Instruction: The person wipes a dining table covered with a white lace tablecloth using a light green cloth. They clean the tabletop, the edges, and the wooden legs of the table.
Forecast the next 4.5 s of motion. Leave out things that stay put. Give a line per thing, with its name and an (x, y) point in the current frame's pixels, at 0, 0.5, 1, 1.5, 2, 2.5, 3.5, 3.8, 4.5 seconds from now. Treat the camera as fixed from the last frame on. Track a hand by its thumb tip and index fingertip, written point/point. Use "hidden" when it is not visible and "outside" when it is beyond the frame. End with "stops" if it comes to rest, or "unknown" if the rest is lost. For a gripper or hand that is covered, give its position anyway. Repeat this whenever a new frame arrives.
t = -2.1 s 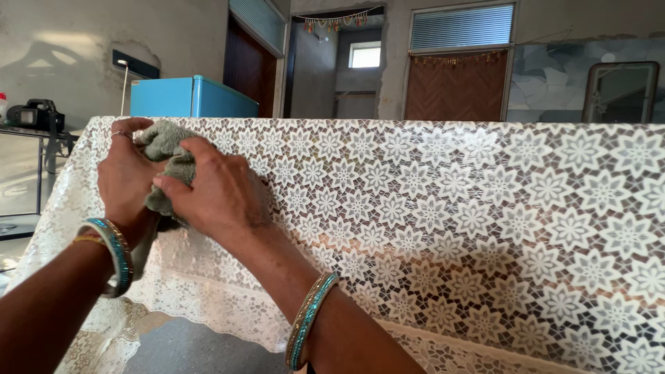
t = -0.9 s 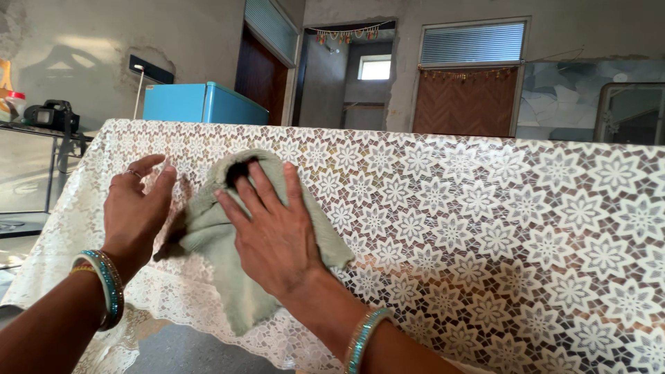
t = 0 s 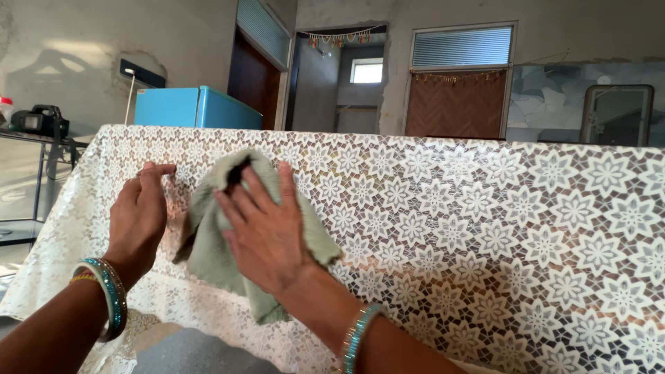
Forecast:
light green cloth: (241, 229) (276, 195) (281, 190) (363, 190) (352, 213) (373, 194) (478, 278) (534, 271) (542, 364)
left hand: (147, 163)/(174, 171) (176, 172)/(194, 186) (205, 122)/(205, 120) (284, 117)/(288, 148) (289, 132)/(304, 160) (285, 149)/(283, 167) (384, 180)/(368, 189) (408, 189)/(380, 214) (429, 214)/(419, 211)
right hand: (221, 230)/(213, 183) (262, 194)/(276, 139) (273, 176)/(267, 129) (399, 168)/(397, 166) (332, 169)/(336, 178) (336, 182)/(346, 193) (522, 277)/(507, 221) (596, 264)/(595, 233) (607, 288)/(597, 220)

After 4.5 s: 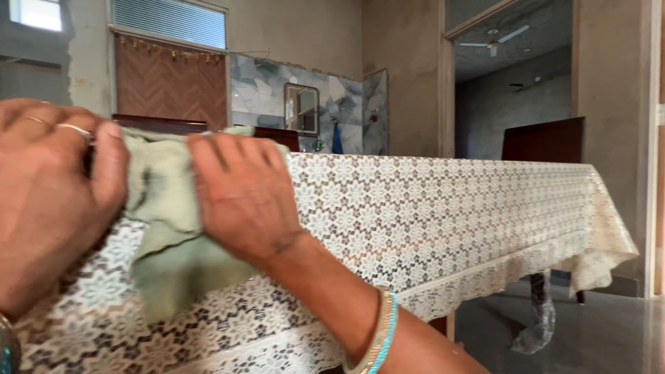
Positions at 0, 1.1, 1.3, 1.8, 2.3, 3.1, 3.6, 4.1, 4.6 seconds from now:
light green cloth: (177, 213) (314, 202) (349, 197) (354, 190) (387, 211) (400, 191) (331, 193) (233, 227) (320, 191)
left hand: (98, 144)/(91, 145) (248, 205)/(243, 155) (253, 205)/(241, 158) (301, 216)/(299, 168) (322, 229)/(318, 181) (321, 243)/(301, 180) (218, 179)/(209, 131) (180, 165)/(190, 128) (230, 195)/(230, 132)
right hand: (197, 167)/(194, 139) (292, 209)/(339, 152) (327, 204)/(351, 173) (307, 203)/(335, 172) (349, 215)/(382, 188) (367, 192)/(400, 161) (291, 206)/(319, 160) (173, 235)/(185, 180) (292, 189)/(323, 134)

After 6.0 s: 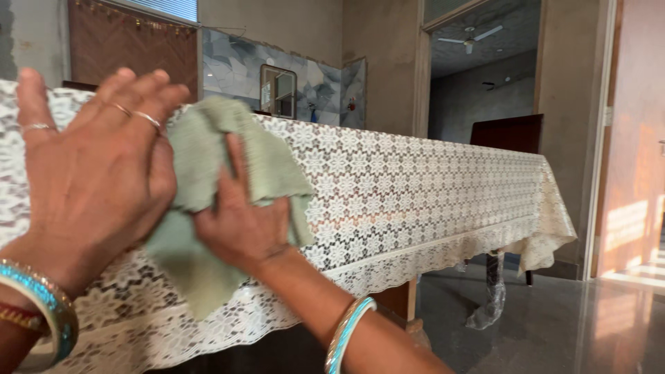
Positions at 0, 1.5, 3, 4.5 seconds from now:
light green cloth: (223, 192) (237, 211) (247, 230) (270, 216)
left hand: (153, 142)/(173, 95) (205, 162)/(205, 126) (204, 197)/(194, 147) (147, 203)/(174, 168)
right hand: (193, 200)/(212, 149) (198, 217)/(206, 163) (244, 157)/(277, 106) (262, 167)/(272, 120)

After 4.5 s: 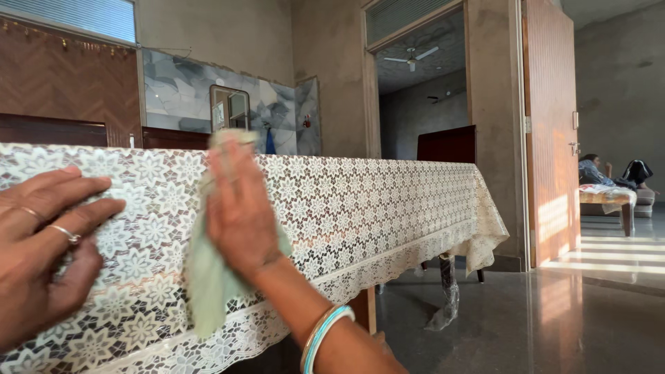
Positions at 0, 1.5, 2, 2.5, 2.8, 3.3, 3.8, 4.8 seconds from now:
light green cloth: (218, 239) (300, 227) (255, 243) (319, 235) (314, 236) (317, 220) (329, 222) (328, 219)
left hand: (86, 237)/(114, 200) (213, 253)/(227, 203) (231, 234)/(247, 185) (276, 206)/(278, 163) (279, 196)/(278, 155) (281, 188)/(271, 154) (300, 172)/(290, 153) (311, 166)/(286, 171)
right hand: (208, 192)/(214, 147) (305, 181)/(315, 153) (249, 226)/(249, 182) (329, 198)/(337, 170) (320, 204)/(328, 177) (319, 198)/(317, 168) (338, 190)/(345, 163) (312, 201)/(320, 168)

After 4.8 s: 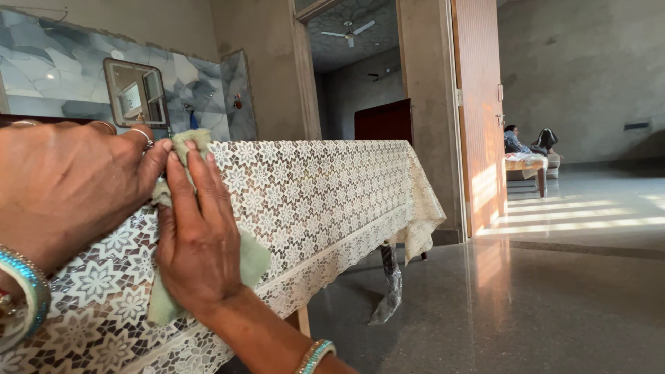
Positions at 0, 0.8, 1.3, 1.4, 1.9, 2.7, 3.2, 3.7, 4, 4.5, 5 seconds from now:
light green cloth: (197, 229) (263, 216) (253, 237) (269, 226) (260, 225) (321, 217) (301, 209) (331, 230) (315, 202) (345, 222) (317, 212)
left hand: (159, 148)/(121, 157) (241, 149)/(213, 156) (252, 155)/(250, 147) (251, 160)/(245, 151) (277, 161)/(260, 160) (300, 153)/(276, 159) (296, 149)/(273, 157) (290, 144)/(267, 147) (284, 145)/(260, 151) (278, 140)/(260, 150) (297, 147)/(273, 152)
right hand: (170, 203)/(173, 151) (286, 164)/(307, 142) (275, 189)/(289, 158) (292, 176)/(306, 149) (282, 170)/(292, 145) (343, 182)/(346, 168) (310, 168)/(315, 138) (344, 204)/(347, 182) (301, 194)/(306, 168) (351, 201)/(358, 184) (295, 217)/(299, 187)

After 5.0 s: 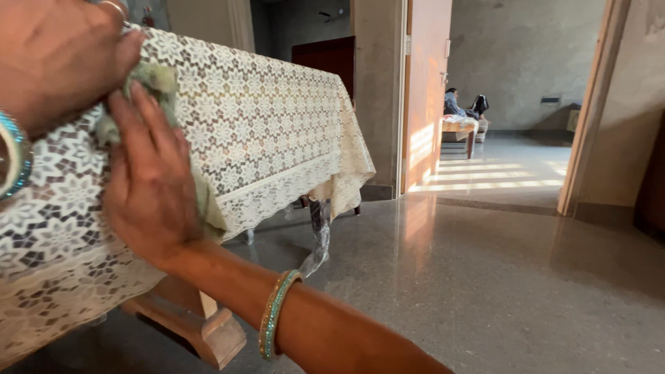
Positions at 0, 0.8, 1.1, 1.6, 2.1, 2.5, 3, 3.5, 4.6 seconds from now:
light green cloth: (166, 145) (216, 166) (184, 142) (175, 152) outside hidden outside outside outside
white lace tablecloth: (203, 151) (107, 113) (61, 135) (68, 130) (1, 84) outside outside hidden (182, 177)
left hand: (142, 40)/(99, 43) (73, 293)/(112, 184) (12, 310)/(87, 200) outside outside outside unknown
right hand: (124, 149)/(122, 99) (176, 142)/(183, 99) (130, 132)/(123, 91) (132, 148)/(115, 102) outside unknown

